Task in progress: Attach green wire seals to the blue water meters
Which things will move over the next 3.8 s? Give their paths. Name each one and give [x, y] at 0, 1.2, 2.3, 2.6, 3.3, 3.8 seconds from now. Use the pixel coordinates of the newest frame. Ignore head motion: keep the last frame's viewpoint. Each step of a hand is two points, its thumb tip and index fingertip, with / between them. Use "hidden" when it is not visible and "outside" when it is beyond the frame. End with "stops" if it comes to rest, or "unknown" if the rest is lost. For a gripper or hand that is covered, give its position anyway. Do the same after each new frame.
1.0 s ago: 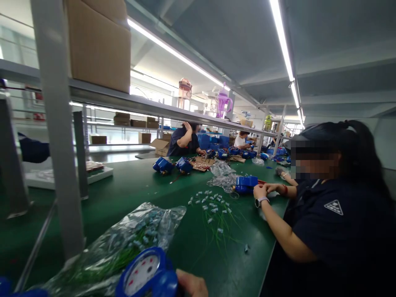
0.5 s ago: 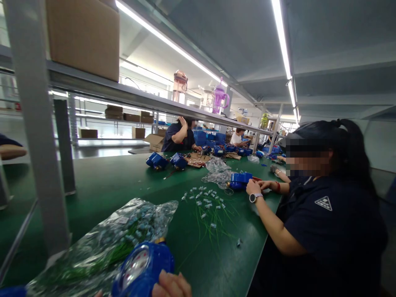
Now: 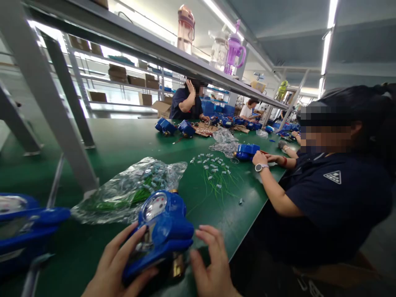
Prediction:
blue water meter: [160, 233] [152, 237] stops
green wire seal: hidden hidden [221, 165] [199, 210] [177, 256] [176, 258]
left hand: [148, 263]/[144, 229] [137, 263]/[129, 232] outside/[160, 286] [173, 290]/[181, 288] [183, 273]/[187, 268] [183, 273]/[187, 284]
right hand: [199, 251]/[198, 234] [190, 188]/[192, 182] [223, 151]/[222, 150] [202, 208]/[200, 205] [183, 251]/[182, 262] [182, 256]/[179, 264]

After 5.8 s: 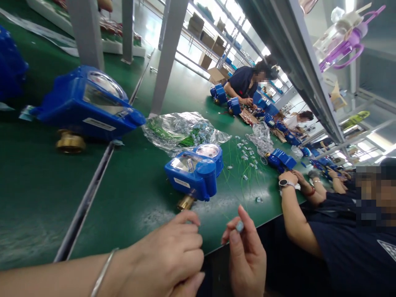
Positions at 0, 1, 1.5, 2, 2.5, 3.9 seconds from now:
green wire seal: [239, 226] [215, 240] [211, 238] [209, 240] [203, 234] [209, 244]
left hand: [195, 282]/[189, 293] [194, 245]/[200, 246] [193, 244]/[199, 248] [197, 239]/[202, 237] [202, 243]/[210, 231] [209, 246]/[200, 241]
right hand: [236, 234]/[239, 212] [220, 260]/[209, 237] [207, 256]/[206, 233] [203, 257]/[204, 232] [202, 258]/[205, 223] [213, 255]/[206, 263]

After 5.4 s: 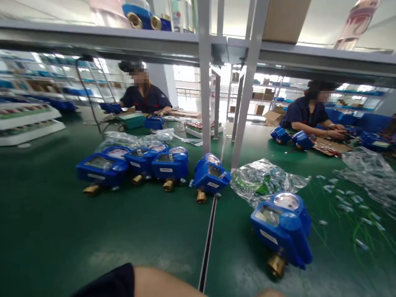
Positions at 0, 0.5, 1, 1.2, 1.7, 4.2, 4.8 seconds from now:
green wire seal: hidden hidden outside outside [309, 291] [309, 277] [305, 277]

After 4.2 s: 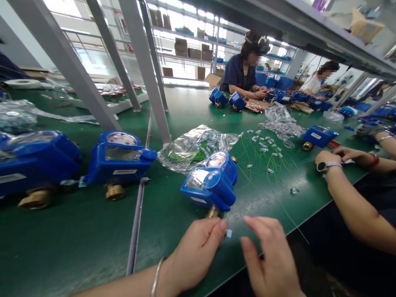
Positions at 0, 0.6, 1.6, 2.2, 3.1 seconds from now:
blue water meter: [210, 182] [210, 182] [210, 182] [210, 182] [212, 191]
green wire seal: [228, 233] [227, 233] [230, 224] stops
left hand: [227, 221]/[221, 246] [230, 222]/[225, 243] [228, 214]/[227, 238] [231, 210]/[226, 234] [211, 225]/[185, 192]
right hand: [243, 243]/[240, 226] [231, 238]/[228, 231] [233, 220]/[234, 240] [232, 221]/[230, 236] [236, 235]/[233, 228]

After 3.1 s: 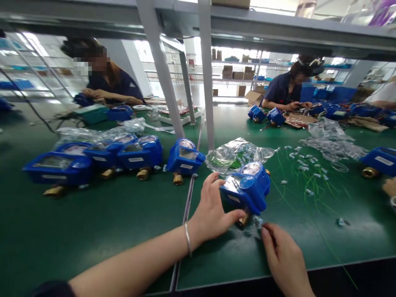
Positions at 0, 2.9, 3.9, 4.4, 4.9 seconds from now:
clear plastic bag of green wire seals: [238, 156] [238, 156] [238, 156] [239, 139] [236, 143]
right hand: [264, 234]/[261, 228] [334, 246]/[325, 234] unknown

